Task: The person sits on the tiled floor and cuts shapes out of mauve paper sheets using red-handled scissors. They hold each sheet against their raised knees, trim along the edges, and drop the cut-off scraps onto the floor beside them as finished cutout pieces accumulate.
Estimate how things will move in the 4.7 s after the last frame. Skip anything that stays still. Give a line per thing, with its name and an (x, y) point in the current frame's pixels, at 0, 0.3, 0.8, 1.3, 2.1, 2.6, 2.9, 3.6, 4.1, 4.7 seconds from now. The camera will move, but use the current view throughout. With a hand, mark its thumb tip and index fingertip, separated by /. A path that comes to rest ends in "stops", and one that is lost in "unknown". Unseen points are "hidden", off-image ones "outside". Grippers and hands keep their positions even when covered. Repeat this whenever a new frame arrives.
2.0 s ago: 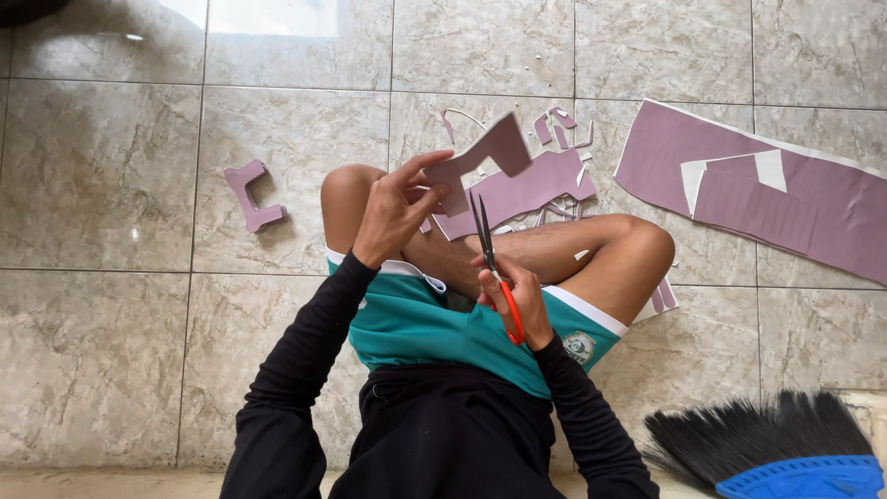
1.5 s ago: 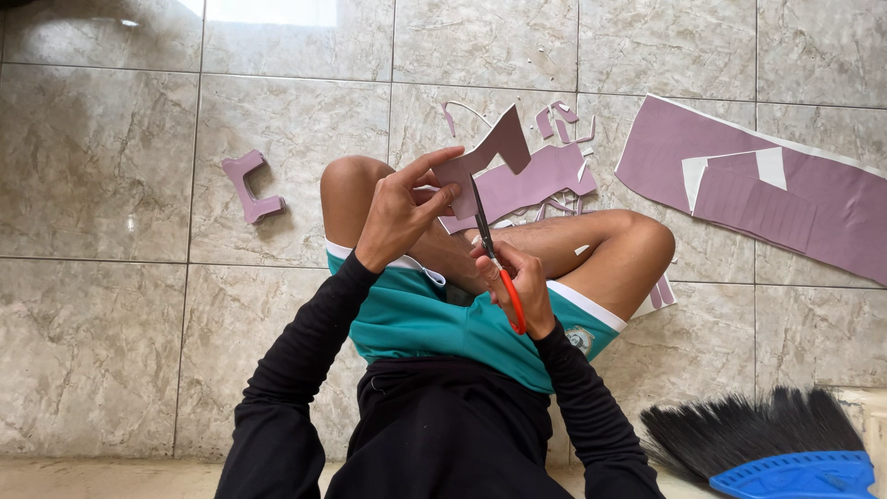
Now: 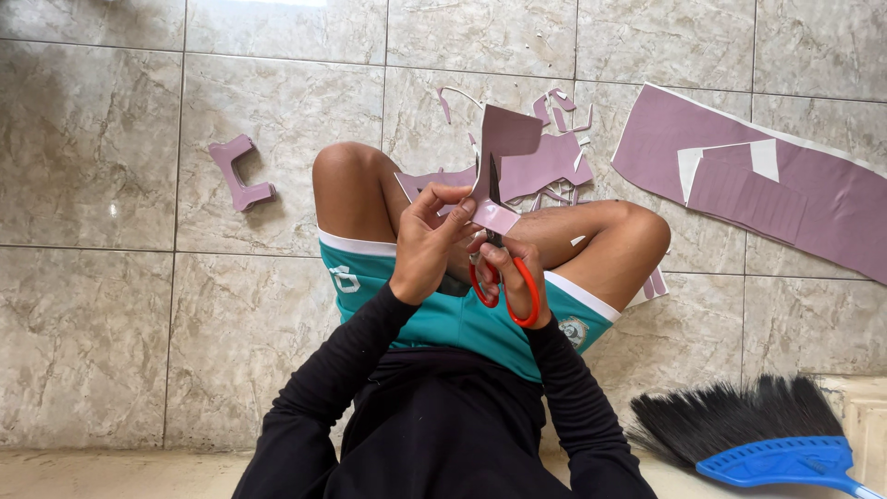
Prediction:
U-shaped mauve paper cutout: (486, 173) (474, 178) (475, 181) (470, 186) (474, 205) (487, 220) (504, 215) (517, 211) (433, 233) (430, 240)
left hand: (469, 204)/(471, 197) (471, 193)/(463, 173) (471, 199)/(472, 161) (467, 190)/(465, 152) (465, 182)/(466, 163) (468, 196)/(467, 184) (468, 199)/(465, 186) (470, 196)/(467, 184) (447, 191)/(438, 180) (457, 206)/(450, 193)

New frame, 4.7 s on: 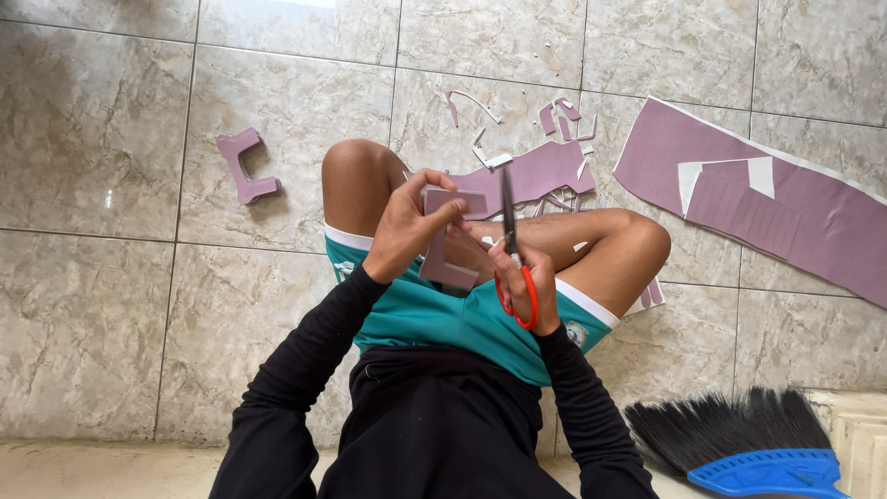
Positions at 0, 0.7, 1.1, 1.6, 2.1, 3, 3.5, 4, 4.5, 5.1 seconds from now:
red-handled scissors: (511, 249) (494, 248) (485, 243) (487, 242) (495, 243) (501, 239) (495, 242) (497, 241) (488, 246) (495, 246)
U-shaped mauve paper cutout: (437, 240) (409, 160) (417, 171) (420, 174) (442, 207) (445, 206) (429, 184) (450, 145) (466, 152) (478, 169)
left hand: (464, 207)/(458, 194) (444, 184)/(426, 140) (458, 193)/(444, 144) (461, 195)/(449, 151) (471, 207)/(466, 189) (475, 211)/(473, 186) (479, 209)/(477, 192) (473, 209)/(459, 171) (460, 198)/(462, 172) (474, 210)/(473, 189)
right hand: (494, 252)/(491, 262) (479, 255)/(476, 240) (477, 247)/(464, 237) (472, 252)/(470, 255) (486, 246)/(479, 260) (494, 243)/(481, 254) (486, 250)/(473, 245) (484, 247)/(469, 244) (476, 257)/(471, 258) (482, 253)/(471, 260)

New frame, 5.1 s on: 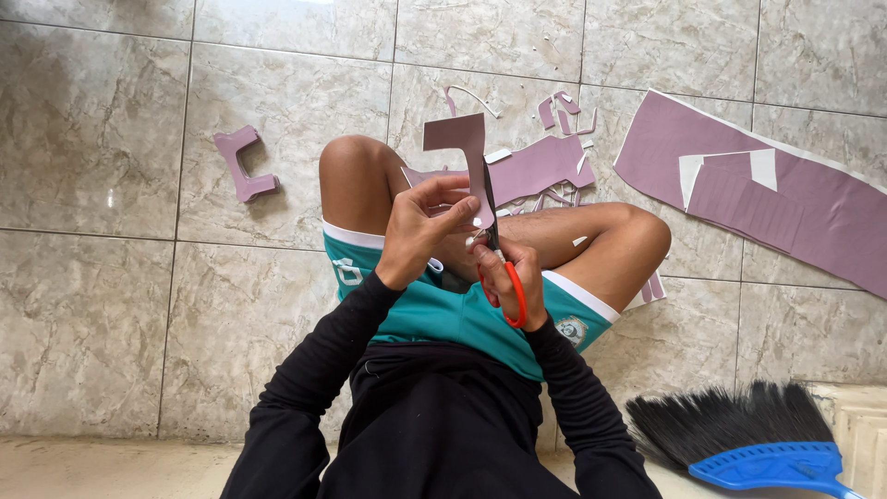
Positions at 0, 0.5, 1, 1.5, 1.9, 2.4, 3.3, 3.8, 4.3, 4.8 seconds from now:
U-shaped mauve paper cutout: (475, 164) (478, 191) (469, 209) (484, 234) (488, 240) (467, 238) (436, 215) (428, 206) (435, 202) (439, 211)
left hand: (472, 205)/(471, 184) (473, 211)/(472, 179) (457, 182)/(445, 151) (467, 204)/(464, 183) (473, 213)/(471, 192) (468, 213)/(459, 164) (467, 203)/(463, 170) (457, 201)/(453, 170) (457, 198)/(462, 183) (464, 207)/(466, 191)
right hand: (481, 249)/(469, 256) (478, 246)/(477, 256) (474, 258)/(474, 275) (478, 247)/(461, 247) (475, 245)/(463, 243) (481, 244)/(468, 244) (477, 227)/(464, 221) (478, 237)/(462, 239) (483, 249)/(471, 252) (491, 243)/(470, 254)

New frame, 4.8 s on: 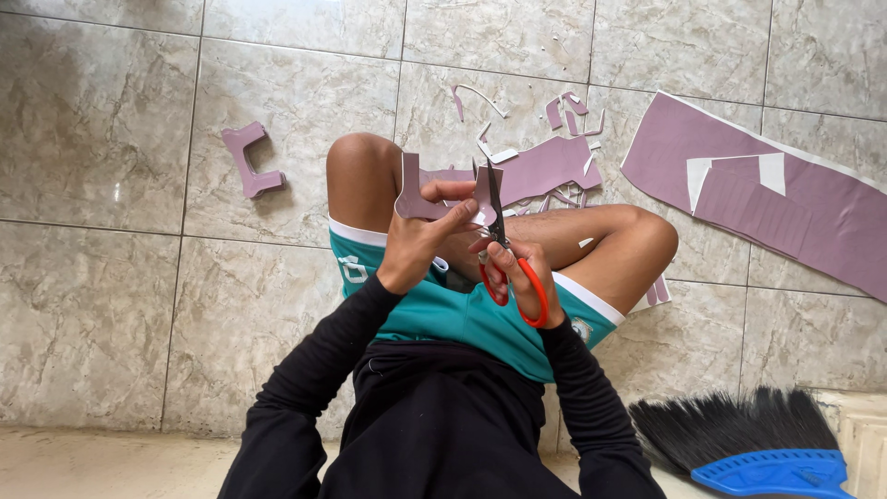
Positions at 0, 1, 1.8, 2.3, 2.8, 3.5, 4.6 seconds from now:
red-handled scissors: (500, 240) (436, 245) (379, 266) (371, 235) (488, 245) (553, 262) (556, 230)
U-shaped mauve paper cutout: (443, 209) (350, 203) (260, 159) (241, 162) stops
notched mauve paper sheet: (532, 171) (532, 171) (532, 171) (532, 171) (532, 171) (509, 179) (437, 157)
left hand: (469, 206)/(471, 190) (361, 202)/(347, 194) (271, 158)/(234, 116) (290, 134)/(272, 110) (475, 232)/(484, 224) (450, 184)/(446, 165) (435, 169)/(444, 172)
right hand: (495, 242)/(474, 253) (430, 252)/(420, 257) (372, 276)/(376, 286) (372, 236)/(357, 248) (508, 259)/(468, 250) (546, 259)/(525, 255) (529, 224)/(541, 213)

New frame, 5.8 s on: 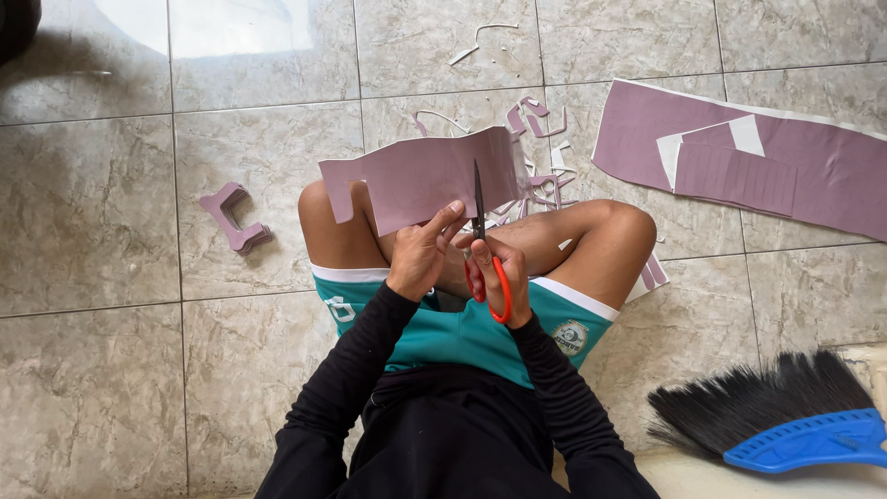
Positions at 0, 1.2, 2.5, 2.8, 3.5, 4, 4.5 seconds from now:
red-handled scissors: (480, 234) (475, 246) (479, 240) (480, 237) (485, 241) (482, 243) (462, 253)
notched mauve paper sheet: (423, 177) (410, 153) (496, 164) (496, 164) (512, 178) (500, 164) (469, 179)
left hand: (451, 208)/(457, 208) (417, 209)/(422, 207) (445, 189)/(445, 150) (447, 191)/(447, 151) (452, 198)/(457, 183) (449, 205)/(451, 195) (431, 211)/(429, 183)
right hand: (480, 242)/(459, 251) (464, 256)/(461, 257) (467, 247)/(465, 249) (471, 246)/(471, 256) (470, 247)/(460, 244) (474, 248)/(454, 242) (457, 264)/(440, 259)

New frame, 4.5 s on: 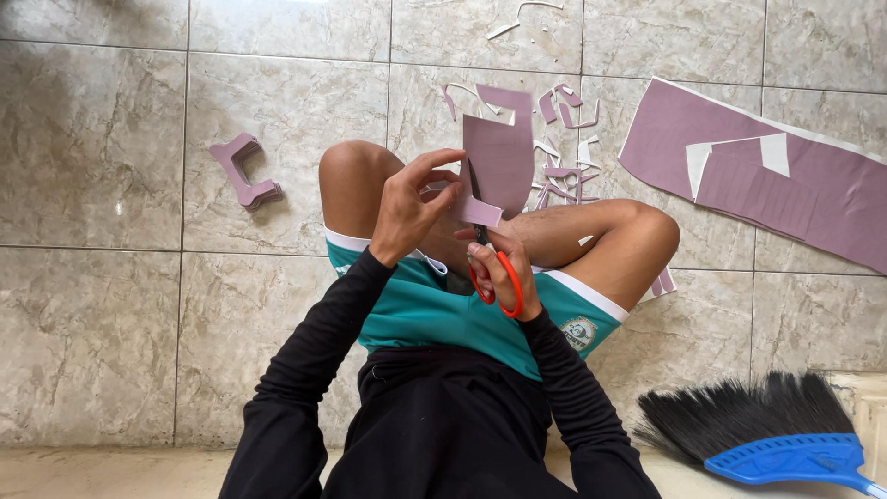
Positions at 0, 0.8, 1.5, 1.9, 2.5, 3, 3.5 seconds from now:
notched mauve paper sheet: (499, 159) (484, 153) (492, 159) (479, 171) (471, 171) stops
left hand: (457, 188)/(459, 158) (450, 181)/(449, 148) (462, 197)/(457, 160) (436, 180)/(443, 157) (433, 193)/(437, 176) (439, 207)/(436, 189) (442, 208)/(439, 191)
right hand: (475, 246)/(457, 240) (466, 250)/(454, 245) (470, 242)/(454, 236) (462, 246)/(448, 237) (466, 243)/(447, 243) (459, 241)/(440, 249) (457, 243)/(445, 257)

